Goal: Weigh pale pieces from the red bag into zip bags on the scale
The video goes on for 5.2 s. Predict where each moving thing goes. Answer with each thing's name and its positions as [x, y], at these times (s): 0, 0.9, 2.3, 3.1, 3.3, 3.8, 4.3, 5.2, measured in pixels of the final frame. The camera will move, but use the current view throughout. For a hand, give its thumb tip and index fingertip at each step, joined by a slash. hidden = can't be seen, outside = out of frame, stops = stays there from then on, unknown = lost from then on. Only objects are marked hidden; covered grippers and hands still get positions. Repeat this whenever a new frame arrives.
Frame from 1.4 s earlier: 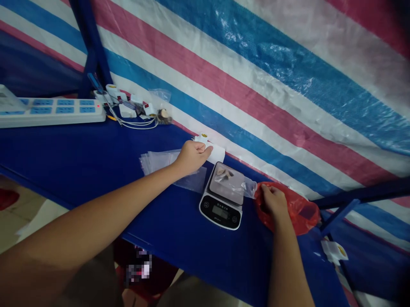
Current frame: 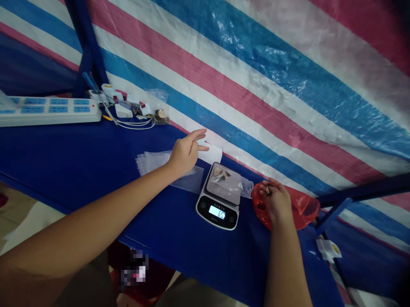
small pale piece: [267, 189] [264, 185] [257, 189] [252, 189] [251, 189] [248, 187] [239, 186] [239, 186]
left hand: [195, 143]/[206, 131] [202, 145]/[211, 146] [200, 150]/[211, 131] [206, 155]/[212, 152] stops
right hand: [267, 187]/[270, 179] [265, 180]/[265, 178] [260, 190]/[260, 187] [255, 191]/[256, 189] [255, 192]/[256, 189] [253, 190]/[254, 188] [256, 187]/[259, 188] [279, 203]/[279, 192]

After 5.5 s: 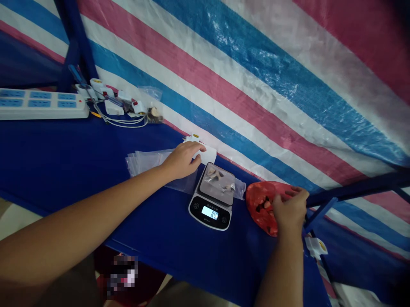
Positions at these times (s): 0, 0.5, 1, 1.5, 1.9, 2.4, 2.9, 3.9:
clear zip bag with pale pieces: [224, 182] [224, 182] [228, 173] [230, 174] [226, 182] stops
left hand: [199, 156]/[206, 153] [210, 167]/[209, 165] [212, 164]/[215, 156] [212, 165]/[216, 159] [210, 166]/[211, 159] [199, 158]/[198, 161] [198, 161]/[198, 164] [200, 163]/[199, 166]
right hand: [278, 194]/[290, 187] [246, 182]/[245, 197] [250, 178]/[245, 184] [254, 178]/[247, 182] [253, 179]/[247, 188] [300, 199]/[302, 202] [286, 199]/[291, 201] [286, 195]/[284, 191]

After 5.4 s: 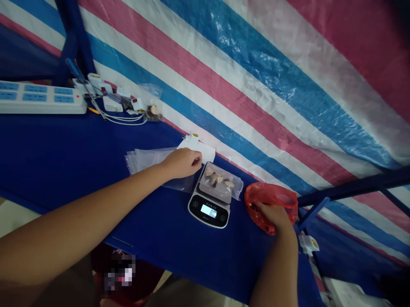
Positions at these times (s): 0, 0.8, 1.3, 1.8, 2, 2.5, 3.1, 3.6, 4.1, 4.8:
clear zip bag with pale pieces: [222, 181] [222, 181] [222, 181] [222, 181] [222, 181] [222, 181] [222, 181] [222, 181] [221, 183] [242, 182]
pale wedge-shaped piece: hidden [274, 210] [249, 195] [227, 192] [227, 192] [227, 192] [227, 192] [227, 192] [226, 191] hidden
right hand: [257, 200]/[257, 198] [274, 203]/[274, 206] [253, 199]/[253, 192] [245, 188]/[248, 191] [247, 187]/[249, 192] [245, 188]/[247, 194] [245, 186]/[247, 194] [250, 182]/[249, 185] [234, 182]/[235, 181] [272, 170]/[261, 165]

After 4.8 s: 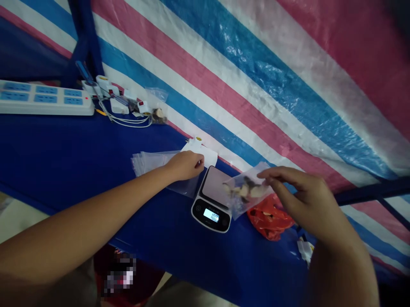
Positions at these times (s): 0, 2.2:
clear zip bag with pale pieces: [247, 189] [231, 186]
left hand: [201, 165]/[199, 168] [200, 162]/[202, 159]
right hand: [276, 178]/[265, 173] [263, 197]/[261, 196]

